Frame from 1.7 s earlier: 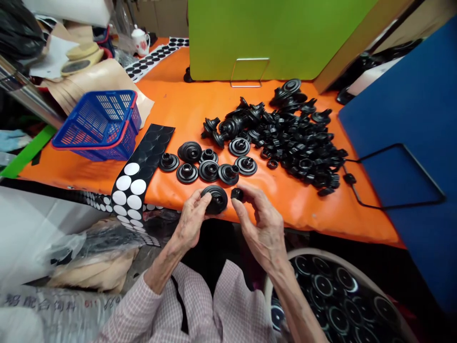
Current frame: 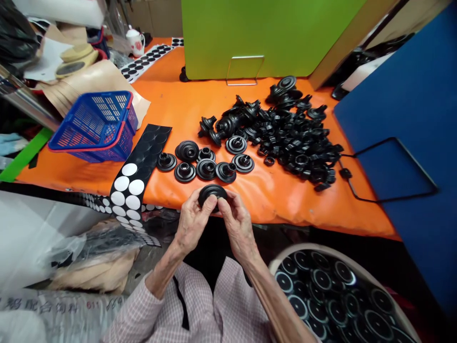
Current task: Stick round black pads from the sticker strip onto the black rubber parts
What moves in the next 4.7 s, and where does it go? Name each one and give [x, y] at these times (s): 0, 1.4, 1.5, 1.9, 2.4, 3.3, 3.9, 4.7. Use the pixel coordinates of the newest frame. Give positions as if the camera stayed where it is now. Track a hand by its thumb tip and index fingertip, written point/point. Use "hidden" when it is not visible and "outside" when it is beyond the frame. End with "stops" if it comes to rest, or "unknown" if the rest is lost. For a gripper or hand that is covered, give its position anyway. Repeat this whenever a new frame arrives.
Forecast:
black rubber disc with stem: [213, 197] [210, 138] [210, 138] [222, 148] stops
black rubber disc with stem: [236, 144] [237, 142] [236, 143] [243, 159] [219, 189] [223, 192] [219, 191] [219, 195]
small black ring cap: [268, 161] hidden hidden hidden [270, 161] hidden hidden [225, 195]
left hand: [215, 195]/[217, 191] [212, 132]/[212, 129] [211, 132]/[211, 130] [243, 157]/[238, 160] [222, 185]/[226, 188] [230, 197]/[229, 184] [227, 198]/[224, 185] [224, 192]/[229, 188]
right hand: [218, 199]/[217, 194] [238, 141]/[239, 135] [234, 139]/[236, 139] [255, 161]/[250, 157] [269, 164]/[265, 159] [237, 195]/[232, 185] [226, 196]/[226, 190] [219, 199]/[222, 191]

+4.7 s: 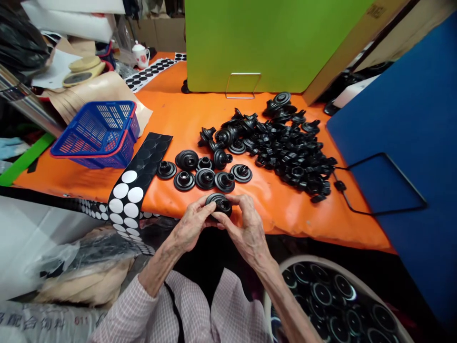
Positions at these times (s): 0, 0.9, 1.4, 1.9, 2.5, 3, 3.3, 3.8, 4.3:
black rubber disc with stem: [218, 205] [242, 169] stops
black rubber disc with stem: [207, 137] [210, 134] [209, 138] [209, 136] [213, 197] [212, 205] [217, 204] [218, 205] [220, 207]
small black ring cap: hidden hidden [269, 159] [261, 184] [262, 182] [259, 196] [241, 206] hidden hidden
left hand: [223, 202]/[228, 197] [211, 143]/[217, 139] [209, 131]/[209, 134] [204, 133]/[205, 129] [206, 187]/[211, 185] [211, 198]/[214, 197] [222, 203]/[218, 195] [230, 210]/[225, 198] [226, 214]/[224, 201]
right hand: [218, 209]/[221, 200] [265, 155]/[260, 154] [268, 161]/[264, 159] [266, 175]/[262, 171] [263, 186]/[257, 184] [261, 196]/[254, 193] [243, 212]/[239, 199] [230, 219]/[225, 199] [224, 212]/[224, 206]

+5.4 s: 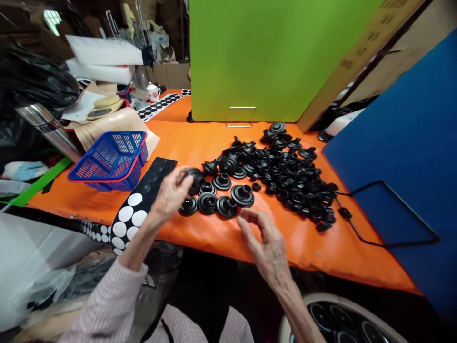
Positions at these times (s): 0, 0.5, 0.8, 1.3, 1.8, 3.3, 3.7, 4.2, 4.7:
black rubber disc with stem: [192, 180] [180, 174] [175, 171] stops
black rubber disc with stem: [210, 169] [210, 169] [211, 168] [213, 161] [230, 210] [213, 227] [219, 234] stops
black rubber disc with stem: hidden hidden hidden hidden [212, 228] [292, 223] stops
small black ring cap: [256, 187] [256, 187] [254, 186] [257, 192] [262, 211] [233, 234] [230, 241] hidden hidden
left hand: [193, 178]/[193, 169] [197, 161]/[193, 155] [217, 168]/[212, 162] [211, 155]/[214, 156] [230, 212]/[231, 201] [213, 219]/[217, 221] [222, 230]/[223, 228] [231, 241]/[228, 226] [227, 240]/[226, 228]
right hand: [239, 218]/[240, 211] [255, 174]/[251, 177] [257, 184]/[251, 184] [256, 193]/[253, 187] [268, 213]/[260, 212] [234, 241]/[233, 227] [229, 246]/[228, 230] [235, 243]/[233, 226] [230, 239]/[224, 233]

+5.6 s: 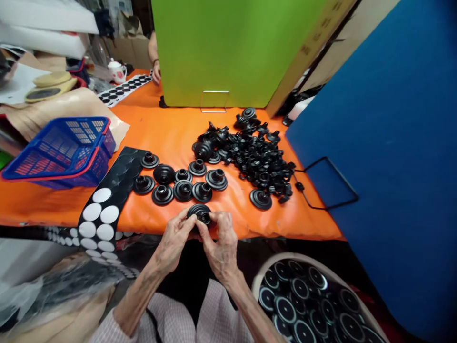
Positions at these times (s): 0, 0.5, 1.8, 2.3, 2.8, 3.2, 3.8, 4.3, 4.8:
black rubber disc with stem: [199, 215] [176, 159] stops
black rubber disc with stem: [261, 198] [260, 195] [193, 218] [195, 220] [197, 220] [199, 219] [197, 219] [200, 219] [189, 220]
small black ring cap: hidden hidden [232, 191] [238, 202] [207, 223] hidden hidden hidden hidden
left hand: [202, 215]/[206, 210] [177, 155]/[178, 151] [190, 209]/[193, 209] [194, 213]/[196, 214] [200, 216]/[197, 211] [205, 225]/[202, 211] [200, 218]/[198, 210] [208, 234]/[206, 216] [195, 212]/[201, 213]
right hand: [203, 220]/[204, 218] [259, 196]/[260, 186] [230, 187]/[236, 195] [237, 205]/[236, 204] [205, 228]/[202, 215] [209, 223]/[205, 213] [208, 219]/[203, 218] [205, 226]/[205, 219] [207, 224]/[207, 211]

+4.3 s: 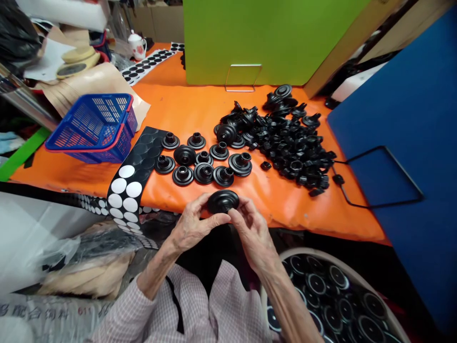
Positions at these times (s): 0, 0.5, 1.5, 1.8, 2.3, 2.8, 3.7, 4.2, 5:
black rubber disc with stem: [224, 201] [213, 201] [217, 204] [218, 205] [220, 205] [211, 139] [203, 155] stops
black rubber disc with stem: hidden hidden hidden hidden [228, 127] [228, 127] [226, 134] [241, 115] [228, 182]
left hand: [232, 217]/[229, 200] [219, 194]/[224, 196] [218, 192]/[221, 199] [217, 192]/[222, 197] [221, 191]/[224, 197] [212, 136]/[212, 138] [208, 133]/[208, 136] [250, 99]/[248, 110] [237, 176]/[233, 168]
right hand: [229, 208]/[227, 203] [231, 207]/[230, 195] [219, 207]/[223, 202] [221, 206]/[225, 204] [223, 207]/[221, 197] [257, 147]/[251, 147] [230, 136]/[228, 130] [244, 123]/[246, 106] [265, 154]/[263, 158]

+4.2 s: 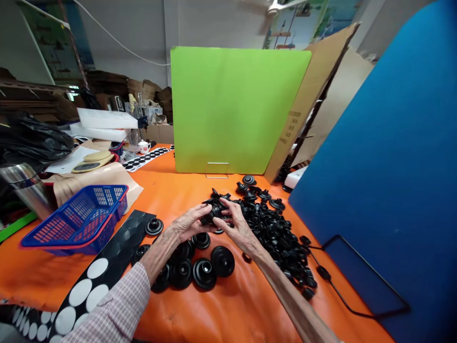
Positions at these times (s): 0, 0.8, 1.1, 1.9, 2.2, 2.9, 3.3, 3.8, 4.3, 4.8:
black rubber disc with stem: [212, 212] [201, 292] [192, 306] [199, 311] [199, 317] [200, 319] [204, 324] [199, 322] stops
small black ring cap: [247, 256] [247, 266] [247, 270] [220, 325] [221, 329] hidden hidden hidden hidden hidden
left hand: [216, 204]/[217, 207] [208, 285]/[208, 268] [216, 314]/[200, 298] [188, 279]/[209, 306] [197, 304]/[209, 309] [210, 330]/[209, 306] [211, 342]/[211, 317] [203, 326]/[209, 317] [197, 322]/[209, 316] [200, 318]/[209, 316]
right hand: [216, 219]/[217, 203] [241, 246]/[240, 250] [243, 269]/[242, 273] [213, 339]/[211, 312] [217, 342]/[216, 315] [218, 337]/[222, 300] [212, 339]/[211, 323] [212, 330]/[209, 324] outside/[192, 317] [205, 337]/[203, 319]

